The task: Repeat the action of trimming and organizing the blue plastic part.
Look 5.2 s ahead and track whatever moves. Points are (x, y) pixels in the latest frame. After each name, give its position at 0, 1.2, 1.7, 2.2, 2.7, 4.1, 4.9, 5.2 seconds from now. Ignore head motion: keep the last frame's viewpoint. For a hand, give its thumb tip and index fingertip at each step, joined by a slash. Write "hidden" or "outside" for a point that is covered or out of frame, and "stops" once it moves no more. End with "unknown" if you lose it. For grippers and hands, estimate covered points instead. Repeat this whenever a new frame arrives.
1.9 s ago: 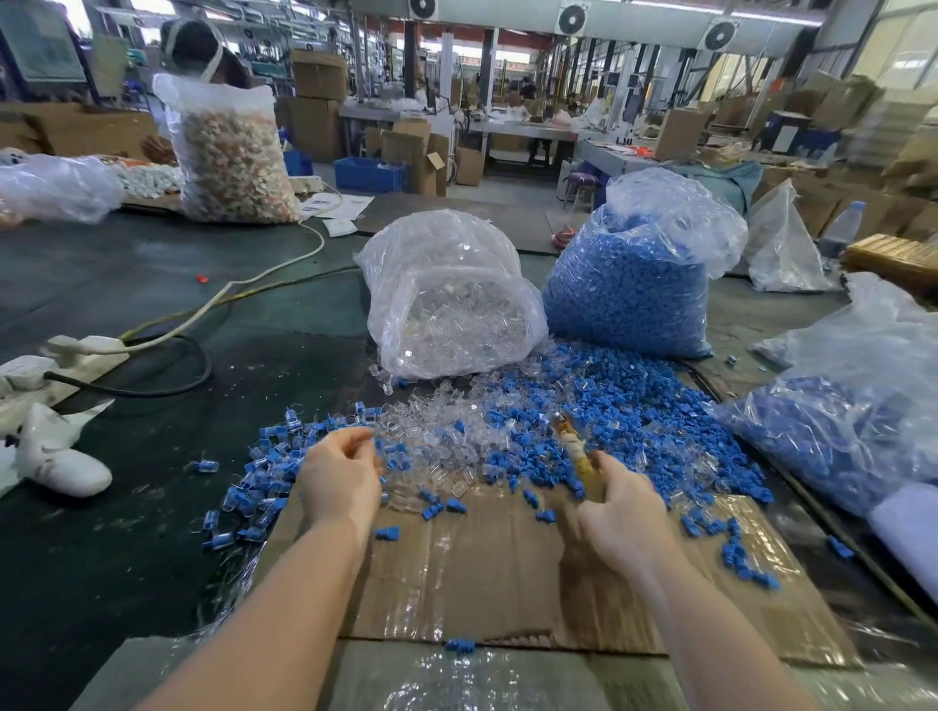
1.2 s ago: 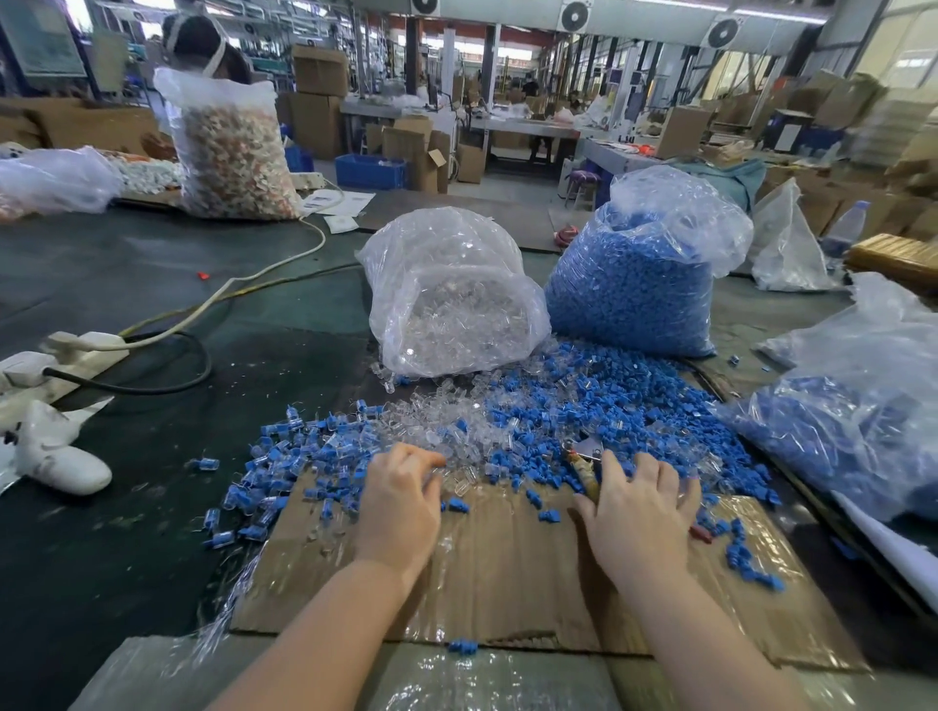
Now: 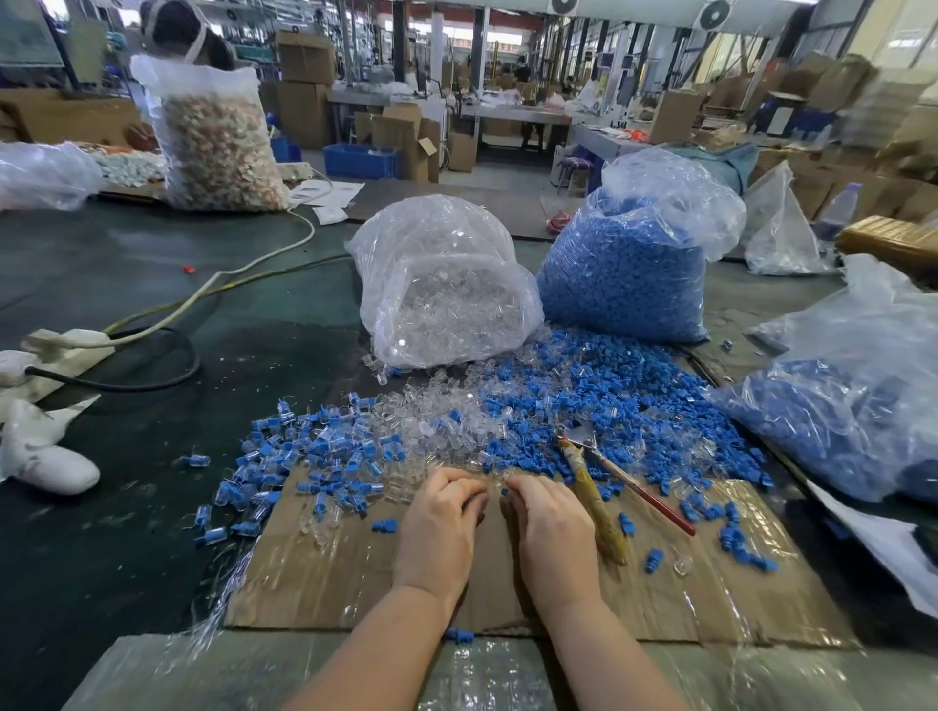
pliers with yellow and red handles: (608, 493) (608, 493) (608, 493) (608, 493) (608, 493) (592, 477) (504, 473) (500, 474)
small blue and clear plastic part: (503, 491) (508, 492) (504, 492) (494, 496) (491, 502) (482, 493) (452, 425) (448, 426)
left hand: (487, 489)/(487, 467) (492, 493)/(494, 453) (479, 489)/(487, 458) (480, 493)/(491, 483) (491, 503)/(500, 494) (476, 489)/(485, 482) (442, 435)/(445, 427) (434, 434)/(439, 426)
right hand: (515, 506)/(507, 489) (514, 502)/(510, 487) (509, 506)/(508, 487) (503, 499)/(503, 496) (495, 510)/(500, 509) (579, 484)/(630, 450) (506, 506)/(501, 501) (523, 531)/(495, 508)

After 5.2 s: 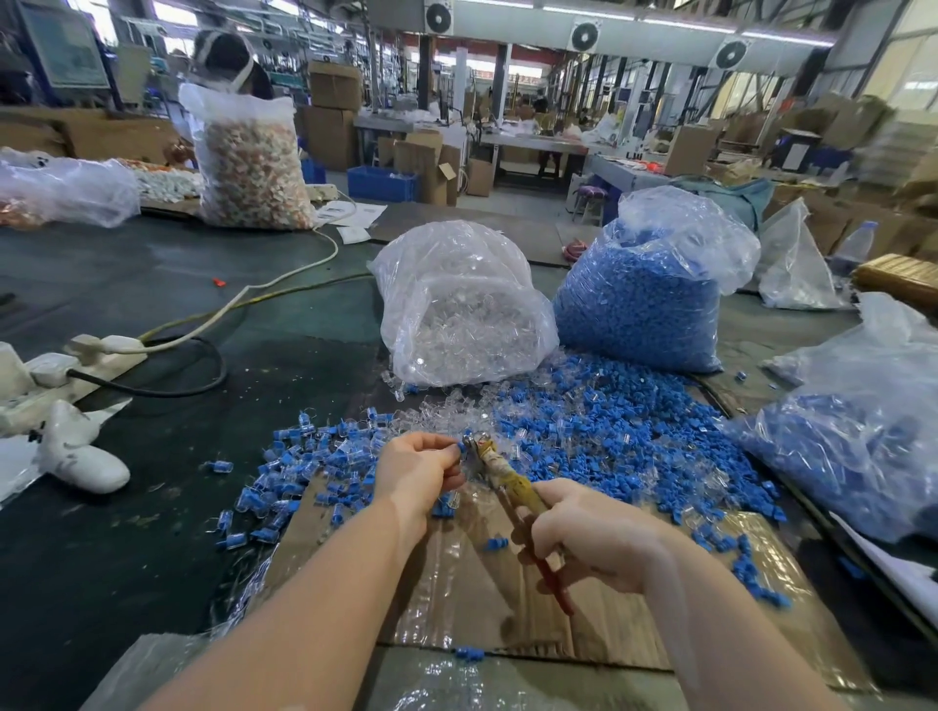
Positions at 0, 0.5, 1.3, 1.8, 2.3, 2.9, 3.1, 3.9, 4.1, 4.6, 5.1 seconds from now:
pliers with yellow and red handles: (516, 494) (514, 497) (584, 477) (600, 493) (623, 513) stops
left hand: (450, 452)/(455, 445) (450, 456)/(453, 448) (376, 434)/(387, 426) (422, 461)/(425, 437) (486, 498)/(494, 480) (484, 501)/(487, 474) (490, 503)/(490, 478) (489, 512)/(500, 489) (481, 508)/(489, 488) (482, 499)/(489, 497) (481, 503)/(492, 495)
right hand: (536, 551)/(509, 528) (535, 552)/(488, 516) (584, 520)/(580, 458) (582, 502)/(613, 475) (534, 491)/(531, 445) (513, 506)/(497, 473) (513, 510)/(504, 483) (506, 517)/(490, 477) (522, 519)/(506, 485) (500, 512)/(496, 508) (499, 506)/(503, 512)

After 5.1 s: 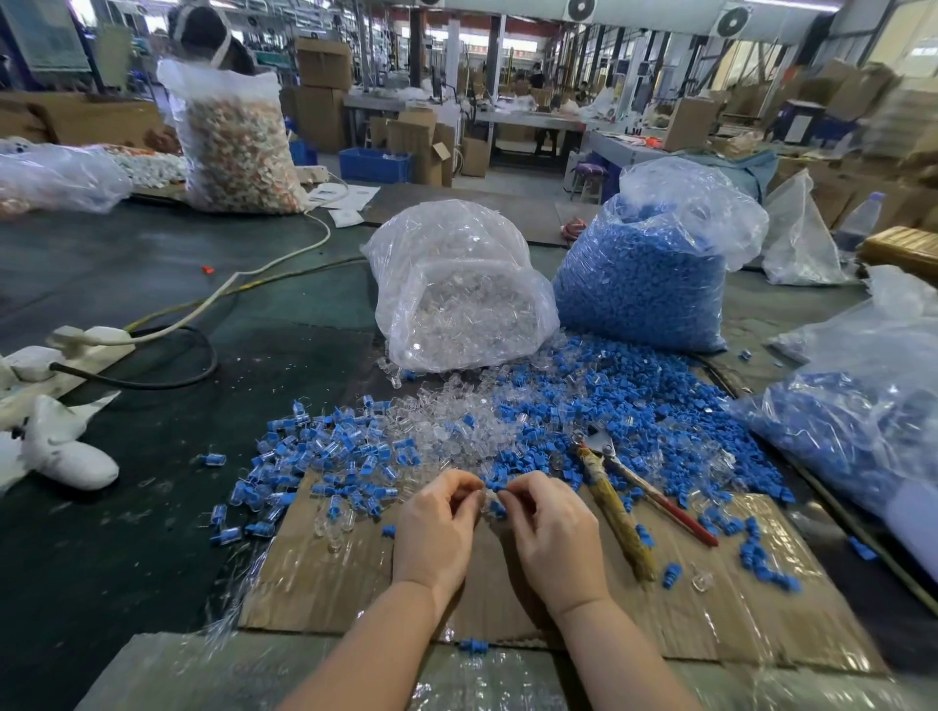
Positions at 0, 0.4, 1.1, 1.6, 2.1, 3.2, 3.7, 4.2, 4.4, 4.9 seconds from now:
pliers with yellow and red handles: (629, 498) (629, 498) (601, 473) (601, 475) (530, 482) (518, 482) (520, 481) (510, 482) (529, 484) (614, 483)
small blue and clear plastic part: (495, 504) (492, 499) (488, 492) (482, 477) (475, 456) (461, 437) (460, 439) (448, 436) (432, 434) hidden
left hand: (482, 492)/(493, 483) (487, 493)/(496, 487) (483, 489)/(490, 479) (472, 476)/(486, 460) (464, 460)/(476, 448) (452, 437)/(453, 427) (452, 436)/(452, 424) (442, 437)/(437, 425) (421, 434)/(417, 424) (334, 435)/(336, 423)
right hand: (501, 494)/(505, 500) (498, 504)/(508, 512) (574, 483)/(605, 457) (598, 482)/(637, 445) (526, 487)/(540, 520) (531, 522)/(526, 516) (532, 515)/(519, 515) (505, 530)/(491, 482) (521, 527)/(504, 482) (597, 495)/(629, 463)

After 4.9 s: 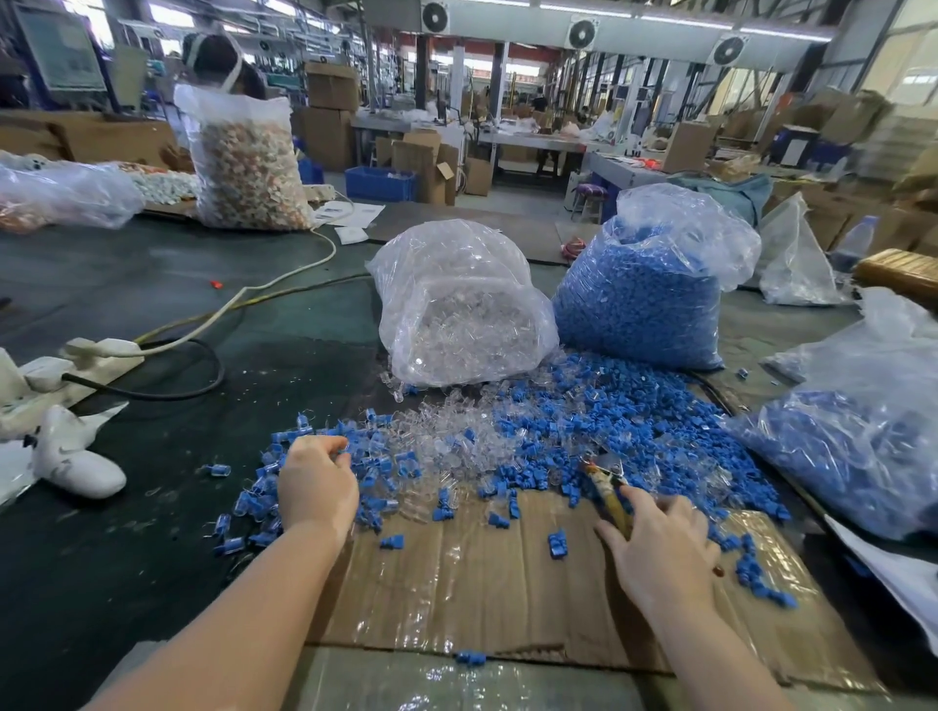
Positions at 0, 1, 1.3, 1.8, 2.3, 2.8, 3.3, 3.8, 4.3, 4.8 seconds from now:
pliers with yellow and red handles: (611, 498) (635, 521) stops
small blue and clear plastic part: hidden hidden hidden hidden hidden hidden (527, 508) (522, 510) (512, 507) (508, 505)
left hand: (337, 447)/(339, 436) (469, 490)/(482, 441) (489, 497)/(495, 468) (497, 506)/(499, 482) (510, 520)/(518, 498) (506, 511)/(509, 488) (492, 511)/(493, 473) (503, 514)/(506, 495) (495, 505)/(502, 491) (494, 502)/(504, 491)
right hand: (595, 509)/(627, 479) (541, 518)/(531, 510) (539, 511)/(521, 484) (539, 511)/(529, 500) (540, 520)/(530, 508) (542, 514)/(538, 510) (539, 521)/(531, 502) (536, 519)/(529, 504) (525, 509)/(532, 517) (513, 505)/(518, 515)

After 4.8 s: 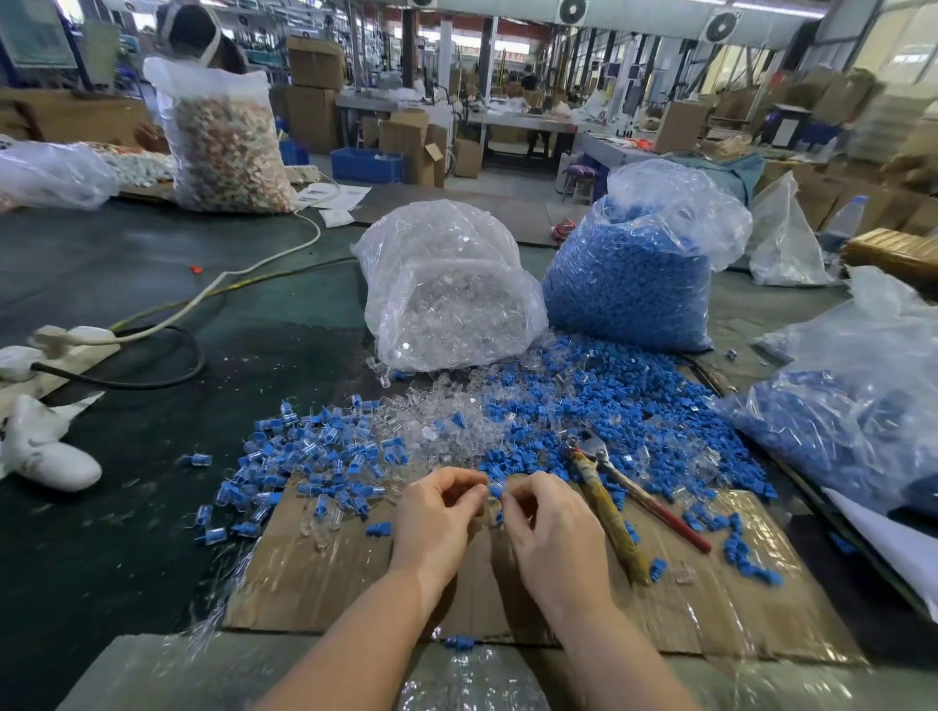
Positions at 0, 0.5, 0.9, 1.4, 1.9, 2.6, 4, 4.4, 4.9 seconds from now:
pliers with yellow and red handles: (624, 504) (624, 504) (596, 483) (599, 483) (525, 499) (519, 503) (516, 496) (597, 479) (613, 491)
small blue and clear plastic part: (495, 490) (500, 487) (483, 489) (487, 484) (470, 453) (467, 453) (465, 447) hidden hidden
left hand: (482, 487)/(492, 475) (494, 488)/(503, 480) (472, 487)/(484, 473) (478, 491)/(481, 475) (459, 459)/(466, 449) (455, 456)/(460, 444) (453, 450)/(460, 438) (385, 427)/(389, 422) (302, 440)/(312, 431)
right hand: (501, 490)/(506, 500) (498, 478)/(504, 485) (581, 479)/(620, 462) (596, 488)/(630, 491) (520, 499)/(528, 530) (539, 556)/(528, 542) (527, 547)/(498, 514) (581, 509)/(608, 464) (594, 502)/(637, 458)

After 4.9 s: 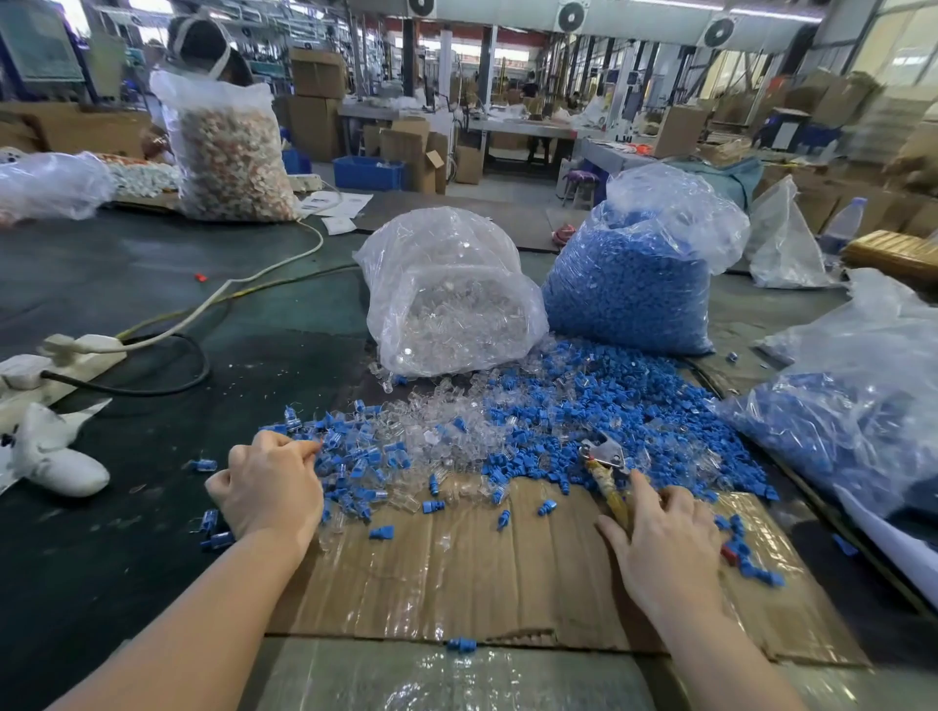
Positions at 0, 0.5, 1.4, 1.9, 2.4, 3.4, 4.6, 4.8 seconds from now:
pliers with yellow and red handles: (614, 494) (611, 488) (636, 514) stops
left hand: (306, 445)/(315, 436) (467, 475)/(468, 462) (493, 489)/(492, 463) (489, 493)/(483, 460) (491, 500)/(480, 461) (494, 501)/(483, 489) (482, 492)/(489, 488) (482, 493)/(489, 491)
right hand: (595, 505)/(638, 461) (587, 499)/(605, 464) (540, 488)/(531, 487) (517, 491)/(517, 497) (519, 493)/(521, 500) (527, 501)/(518, 490) (509, 508)/(515, 513) (505, 508)/(512, 515)

